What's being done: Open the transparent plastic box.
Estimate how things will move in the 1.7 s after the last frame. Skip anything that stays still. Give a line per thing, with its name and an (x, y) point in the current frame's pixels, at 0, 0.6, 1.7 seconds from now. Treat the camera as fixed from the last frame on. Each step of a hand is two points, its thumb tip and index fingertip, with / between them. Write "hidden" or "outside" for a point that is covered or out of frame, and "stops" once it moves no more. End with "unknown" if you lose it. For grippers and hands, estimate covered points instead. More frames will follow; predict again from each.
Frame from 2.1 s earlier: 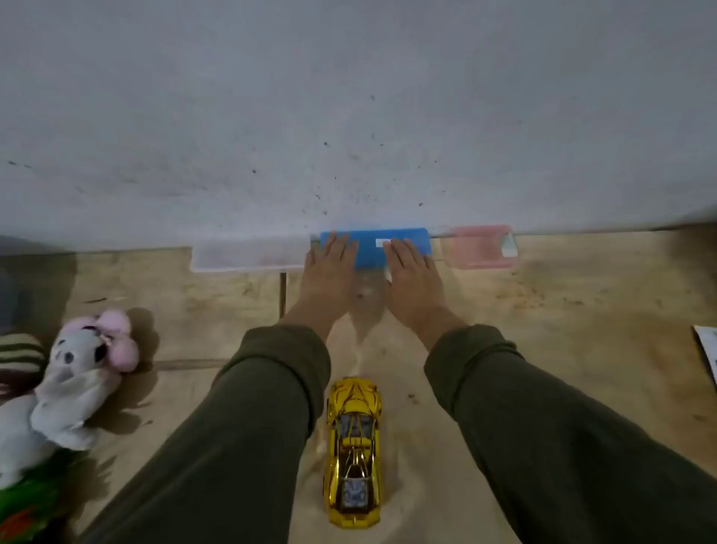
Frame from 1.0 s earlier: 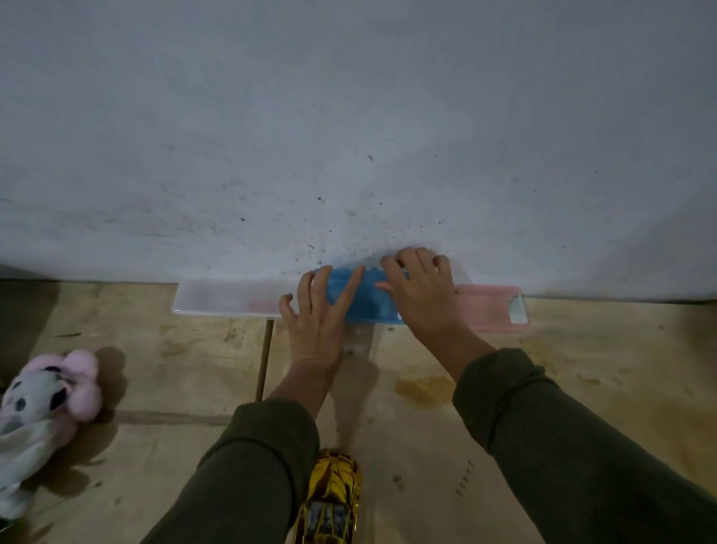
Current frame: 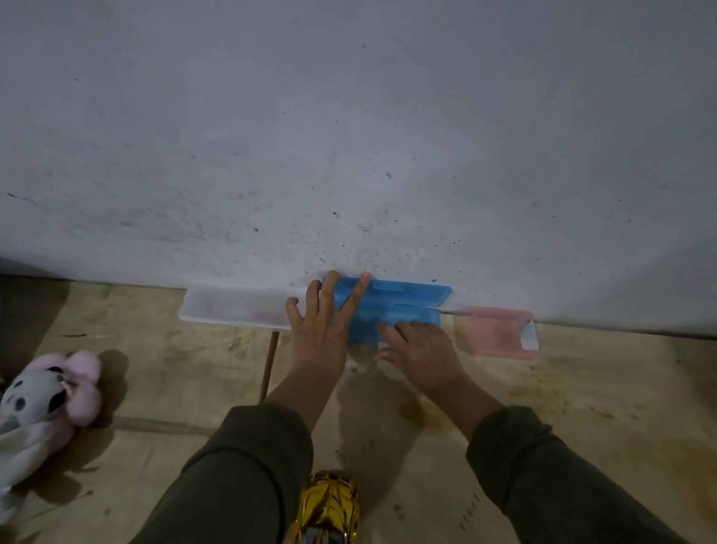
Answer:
left hand: (351, 331)/(362, 270) (352, 336)/(364, 279) (258, 340)/(259, 299)
right hand: (376, 351)/(386, 329) (366, 364)/(359, 327) (332, 344)/(332, 305)

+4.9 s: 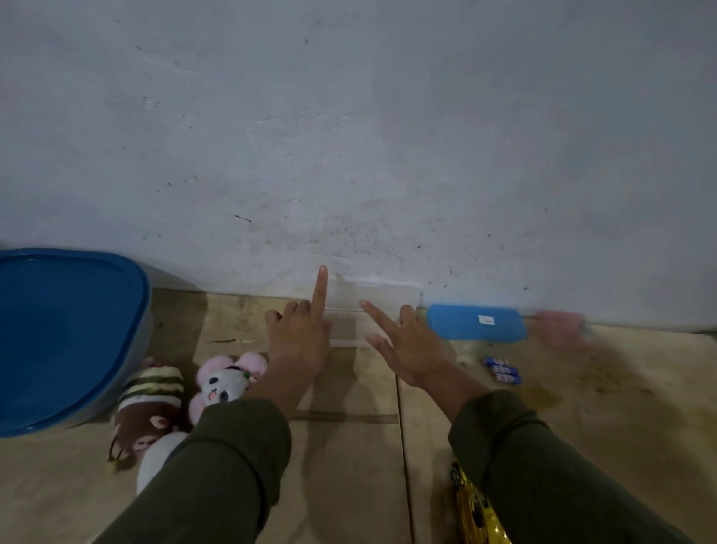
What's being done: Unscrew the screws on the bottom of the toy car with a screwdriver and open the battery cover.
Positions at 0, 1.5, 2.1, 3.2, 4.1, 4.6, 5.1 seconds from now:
gold toy car: (478, 510) (513, 526) (505, 503) (513, 488) (488, 480) (497, 482) (502, 482)
black battery cover: hidden hidden hidden (497, 468) (474, 462) (482, 463) (487, 460)
left hand: (330, 315)/(319, 262) (515, 509)/(463, 443) (525, 531)/(475, 407) (513, 506)/(488, 426) (493, 498)/(463, 425) (504, 500)/(468, 423) (510, 501)/(473, 420)
right hand: (369, 332)/(368, 295) (557, 508)/(534, 445) (475, 451)/(486, 379) (531, 418)/(535, 389) (567, 394)/(574, 370) (558, 393)/(566, 370) (563, 387)/(567, 362)

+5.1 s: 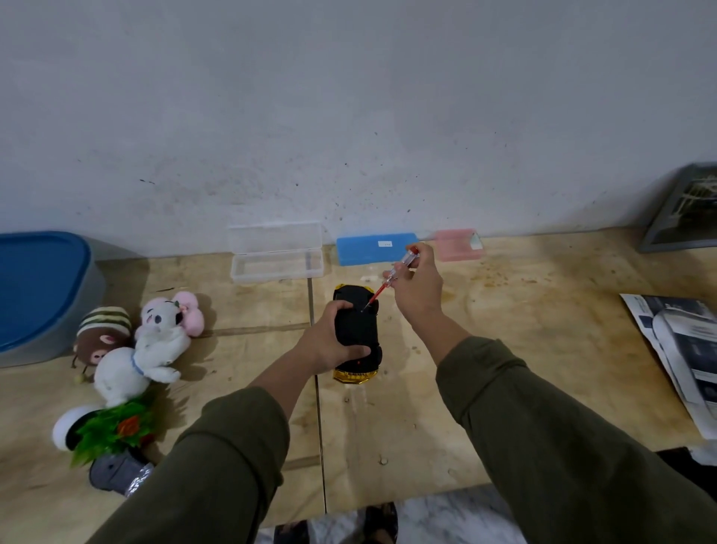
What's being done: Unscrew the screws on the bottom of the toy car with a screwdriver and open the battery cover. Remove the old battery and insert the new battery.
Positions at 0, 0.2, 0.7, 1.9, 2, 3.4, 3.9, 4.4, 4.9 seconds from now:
gold toy car: (356, 333) (356, 332) (356, 329) (373, 329) (374, 332) (373, 345) (392, 337) (386, 340) (354, 318)
red and clear screwdriver: (390, 278) (384, 275) (364, 269) (390, 272) (393, 276) (428, 380) stops
black battery cover: (357, 329) (357, 326) (356, 323) (378, 326) (379, 330) (377, 343) (404, 327) (451, 364) (450, 364)
blue AA battery: hidden hidden hidden hidden hidden hidden hidden (385, 330) (355, 309)
blue AA battery: hidden hidden hidden hidden hidden hidden hidden (385, 339) (358, 317)
blue AA battery: hidden hidden hidden hidden hidden hidden (392, 344) (386, 347) (360, 326)
left hand: (371, 350)/(350, 305) (370, 346)/(348, 303) (361, 341)/(347, 301) (381, 345)/(364, 307) (382, 348)/(365, 310) (378, 361)/(368, 323) (398, 357)/(379, 300) (393, 357)/(371, 304) (372, 345)/(337, 280)
right hand: (400, 262)/(405, 245) (395, 259)/(399, 242) (351, 251)/(352, 239) (378, 250)/(370, 236) (380, 259)/(375, 250) (386, 328)/(386, 304) (407, 316)/(406, 299) (443, 347)/(446, 322) (380, 317)/(367, 303)

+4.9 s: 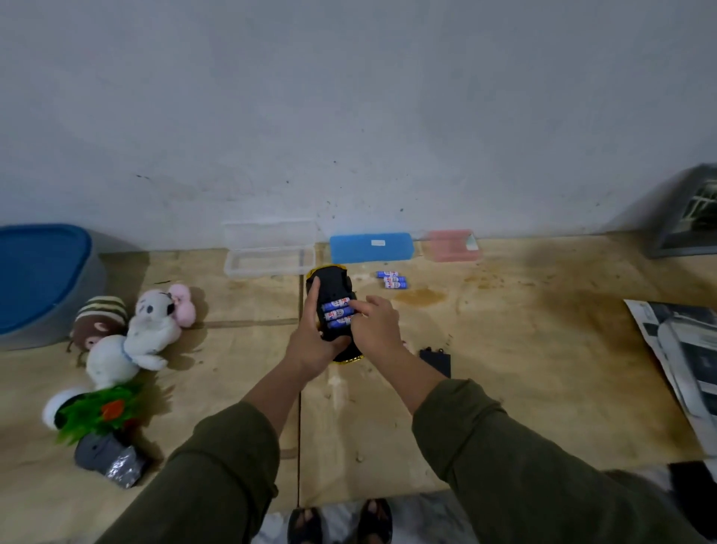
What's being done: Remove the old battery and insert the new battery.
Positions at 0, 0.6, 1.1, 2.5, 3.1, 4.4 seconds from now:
gold toy car: (335, 313) (321, 319) (325, 322) (315, 243) (315, 257) (307, 312)
blue AA battery: (336, 304) (323, 304) (351, 283) (355, 260) (350, 264) (338, 289)
blue AA battery: (338, 313) (320, 316) (326, 319) (352, 258) (347, 259) (337, 284)
blue AA battery: (341, 322) (320, 327) (325, 329) (320, 255) (320, 267) (337, 279)
left hand: (352, 341)/(319, 276) (318, 348)/(312, 274) (321, 349)/(312, 267) (333, 267)/(282, 205) (322, 287)/(287, 216) (304, 315)/(281, 267)
right hand: (362, 313)/(351, 299) (335, 306)/(339, 295) (320, 292)/(315, 277) (327, 258)/(334, 248) (320, 269)/(318, 257) (289, 296)/(320, 256)

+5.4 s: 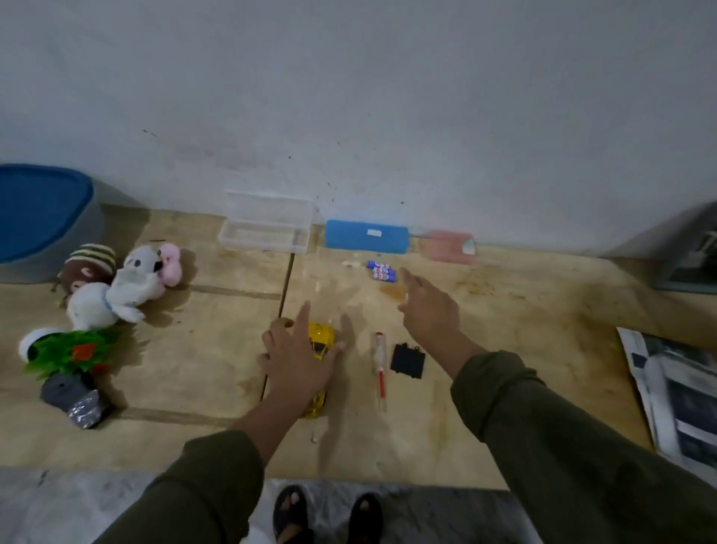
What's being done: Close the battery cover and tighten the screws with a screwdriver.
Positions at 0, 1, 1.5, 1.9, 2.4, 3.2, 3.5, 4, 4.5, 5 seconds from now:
gold toy car: (316, 368) (345, 290) (345, 290) (345, 290) (345, 290) (345, 290) (345, 290) (345, 290) (304, 366) (326, 319)
pink plastic box: (450, 247) (449, 241) (449, 240) (459, 225) (456, 239) (453, 245) stops
blue AA battery: (379, 266) (379, 266) (379, 266) (379, 266) (379, 266) (379, 266) (379, 276) (364, 301) (342, 355) (344, 274)
blue AA battery: (384, 273) (384, 273) (384, 273) (384, 273) (384, 273) hidden hidden (366, 304) (342, 359) (344, 279)
blue AA battery: (384, 278) (384, 278) (384, 278) (384, 278) (384, 278) hidden hidden (367, 308) (343, 362) (344, 283)
left hand: (341, 337)/(302, 298) (437, 251)/(437, 231) (442, 276)/(440, 225) (446, 246)/(452, 199) (442, 253)/(447, 224) (347, 285)/(334, 260) (344, 287)/(333, 260) (337, 315)/(314, 270) (331, 399)/(298, 327) (346, 345)/(312, 276)
right hand: (404, 301)/(405, 261) (446, 248)/(449, 247) (464, 257)/(463, 233) (443, 263)/(439, 244) (459, 241)/(465, 224) (365, 274)/(357, 256) (368, 283)/(370, 277) (338, 319)/(341, 269) (318, 369)/(318, 329) (310, 288)/(317, 252)

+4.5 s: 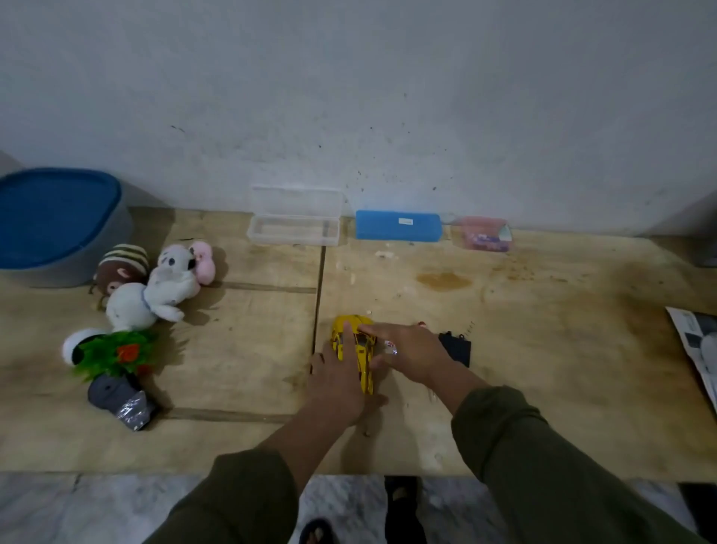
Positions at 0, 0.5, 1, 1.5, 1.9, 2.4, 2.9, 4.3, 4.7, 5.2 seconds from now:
gold toy car: (354, 357) (379, 306) (402, 227) (366, 203) (347, 193) (347, 207) (348, 201) (365, 200) (369, 193) (367, 184)
blue AA battery: (389, 345) (392, 261) (391, 187) (370, 207) (355, 202) (353, 217) (354, 211) (372, 208) (371, 203) (367, 192)
blue AA battery: (390, 349) (394, 263) (398, 183) (388, 180) (386, 163) (378, 168) (344, 189) (354, 180) (365, 184) (361, 172)
blue AA battery: (391, 352) (395, 269) (399, 189) (391, 185) (390, 170) (382, 174) (374, 158) (372, 163) (388, 132) (377, 154)
left hand: (382, 390)/(342, 318) (402, 332)/(356, 264) (405, 251)/(375, 184) (377, 229)/(339, 162) (362, 221)/(327, 148) (355, 238)/(334, 162) (357, 230)/(339, 156) (375, 229)/(364, 152) (377, 222)/(353, 150) (378, 214)/(345, 140)
right hand: (366, 360)/(361, 319) (360, 275)/(363, 238) (371, 175)/(385, 183) (362, 181)/(374, 187) (351, 172)/(359, 167) (345, 181)/(364, 180) (343, 161)/(341, 160) (344, 182)/(340, 172) (383, 125)/(363, 125) (372, 144)/(384, 136)

